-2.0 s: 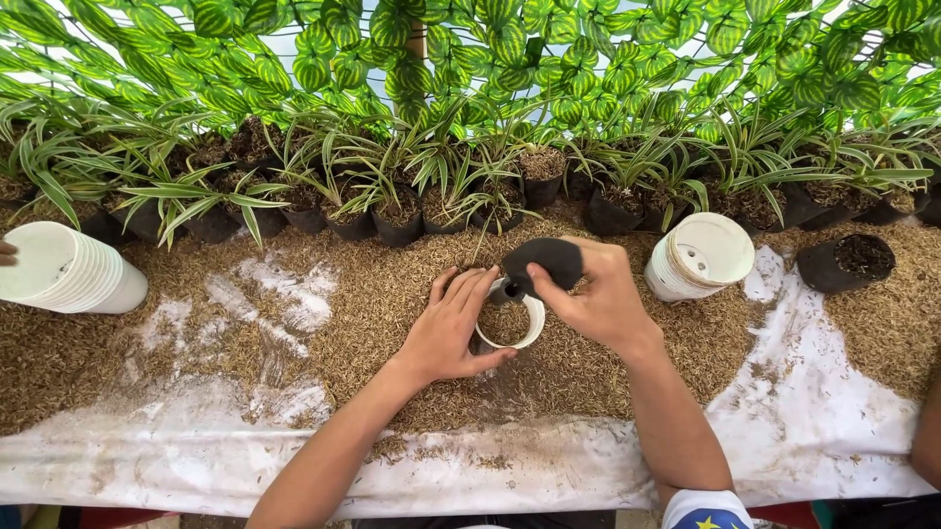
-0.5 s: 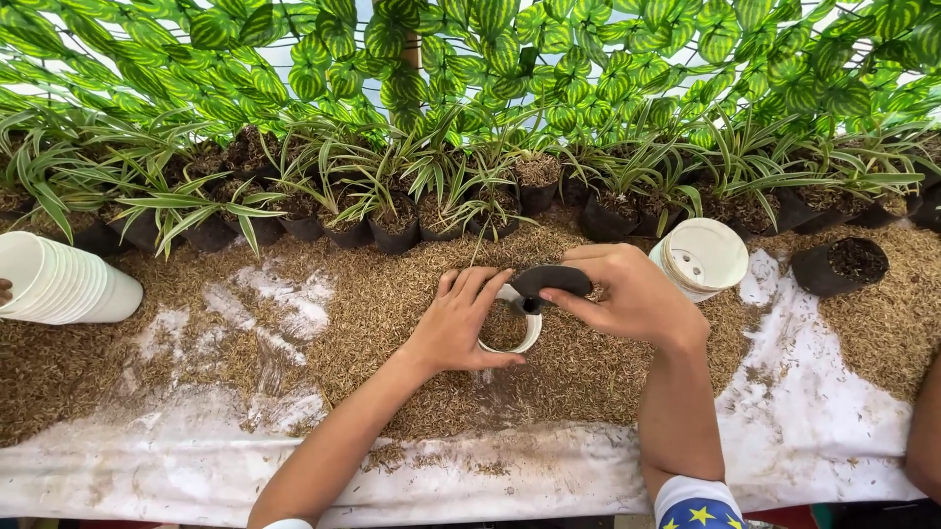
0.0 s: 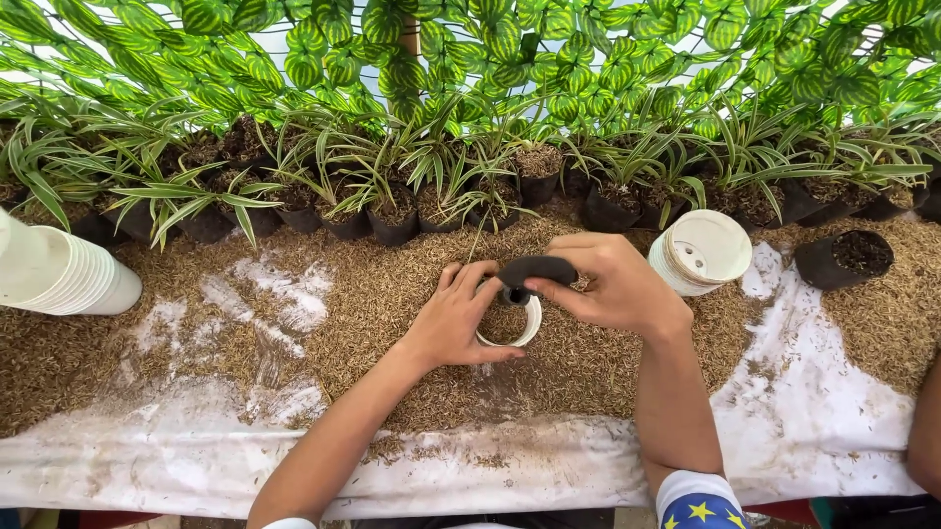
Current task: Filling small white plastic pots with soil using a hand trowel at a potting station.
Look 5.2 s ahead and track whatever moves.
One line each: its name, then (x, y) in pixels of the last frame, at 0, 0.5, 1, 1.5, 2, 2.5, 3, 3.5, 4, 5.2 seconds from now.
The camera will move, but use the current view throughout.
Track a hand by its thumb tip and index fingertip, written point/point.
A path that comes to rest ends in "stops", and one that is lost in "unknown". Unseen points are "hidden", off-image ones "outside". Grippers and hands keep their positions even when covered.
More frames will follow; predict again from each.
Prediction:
dark metal hand trowel: (531, 275) (531, 282) (543, 273) (538, 266) (528, 268) (532, 258) (525, 263) (524, 271) (510, 281) (531, 269)
left hand: (526, 359)/(512, 283) (522, 357)/(516, 274) (521, 356)/(515, 268) (517, 359)/(510, 271) (512, 359)/(504, 271) (515, 361)/(498, 262) (500, 359)/(501, 273) (501, 358)/(497, 282) (500, 359)/(498, 281) (505, 357)/(503, 272)
right hand: (535, 283)/(534, 286) (536, 294)/(533, 299) (545, 280)/(550, 292) (535, 272)/(544, 285) (522, 268)/(534, 281) (526, 263)/(532, 274) (520, 263)/(514, 271) (519, 274)/(517, 288) (501, 288)/(508, 300) (525, 272)/(534, 286)

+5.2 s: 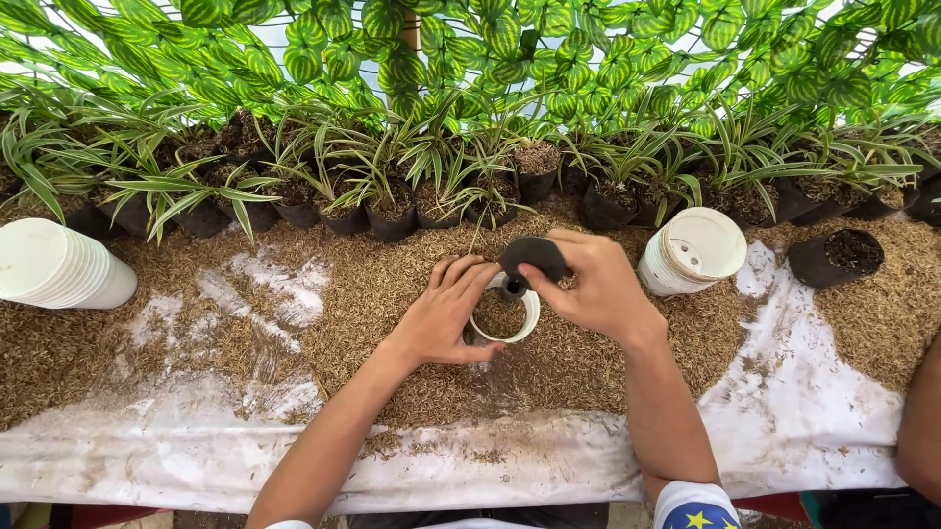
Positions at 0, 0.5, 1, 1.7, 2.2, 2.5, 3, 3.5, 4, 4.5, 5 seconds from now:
dark metal hand trowel: (529, 263) (532, 264) (529, 263) (541, 255) (542, 253) (536, 259) (527, 263) (537, 260) (553, 254) (542, 234) (610, 285)
right hand: (523, 266)/(532, 280) (523, 267)/(543, 284) (521, 264)/(537, 282) (528, 256)/(535, 273) (529, 252)/(530, 266) (530, 265)/(535, 280) (519, 267)/(515, 276) (527, 263)/(533, 280) (543, 263)/(550, 286) (530, 267)/(521, 284) (644, 308)/(661, 285)

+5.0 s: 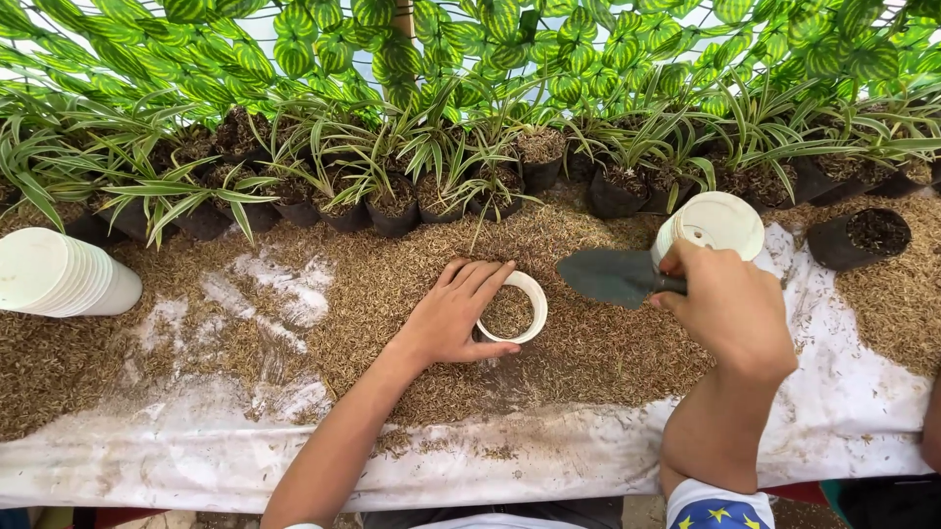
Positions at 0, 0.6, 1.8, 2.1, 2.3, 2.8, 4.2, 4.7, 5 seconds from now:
dark metal hand trowel: (620, 278) (575, 266) (569, 261) (575, 254) (579, 257) (568, 260) (538, 253) (544, 257) (546, 262)
right hand: (656, 301)/(674, 277) (602, 280)/(598, 258) (603, 276)/(601, 256) (616, 274)/(610, 250) (631, 279)/(625, 252) (607, 277)/(605, 260) (523, 317)/(498, 276) (505, 297)/(504, 282) (521, 294)/(517, 280)

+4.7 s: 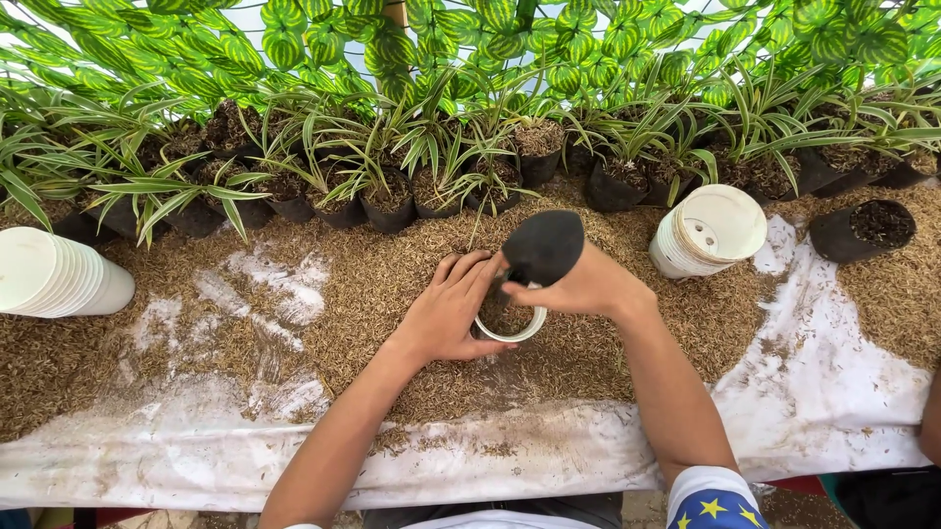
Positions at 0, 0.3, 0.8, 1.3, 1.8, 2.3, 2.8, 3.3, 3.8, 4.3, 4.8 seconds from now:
dark metal hand trowel: (541, 253) (543, 258) (546, 252) (539, 240) (521, 261) (529, 257) (532, 246) (531, 255) (545, 251) (551, 247) (530, 261)
right hand: (501, 294)/(500, 279) (517, 291)/(514, 276) (520, 283)/(517, 275) (511, 275)/(513, 269) (492, 295)/(490, 285) (503, 288)/(495, 269) (506, 285)/(512, 268) (502, 287)/(498, 256) (520, 282)/(515, 255) (518, 280)/(514, 254) (504, 291)/(511, 271)

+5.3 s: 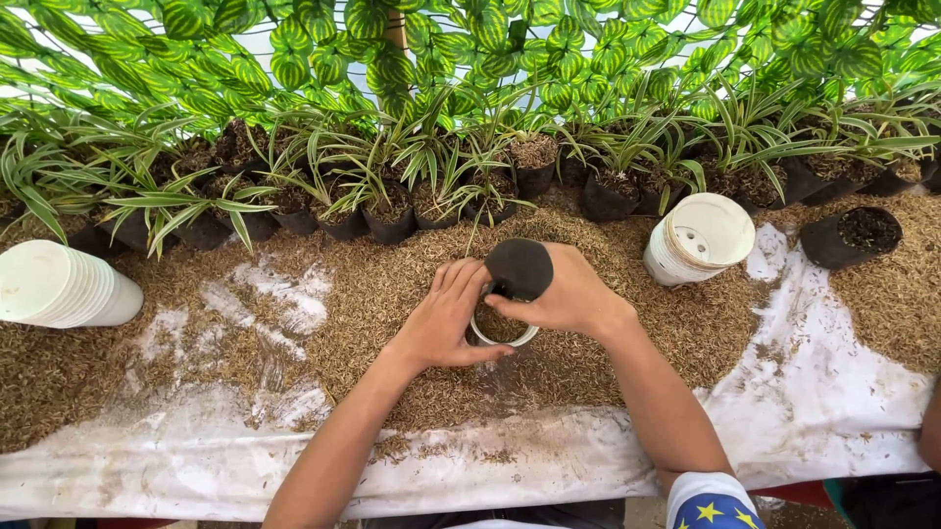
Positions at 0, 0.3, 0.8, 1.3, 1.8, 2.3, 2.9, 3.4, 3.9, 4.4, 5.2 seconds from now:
dark metal hand trowel: (518, 270) (520, 267) (531, 258) (535, 256) (535, 256) (533, 256) (534, 260) (527, 268) (529, 264) (524, 263) (541, 255)
right hand: (492, 301)/(495, 276) (499, 301)/(511, 280) (505, 290)/(519, 272) (505, 283)/(508, 262) (512, 288)/(514, 269) (509, 289)/(509, 271) (517, 295)/(514, 271) (505, 296)/(503, 269) (506, 293)/(506, 266) (504, 298)/(509, 274) (515, 291)/(519, 269)

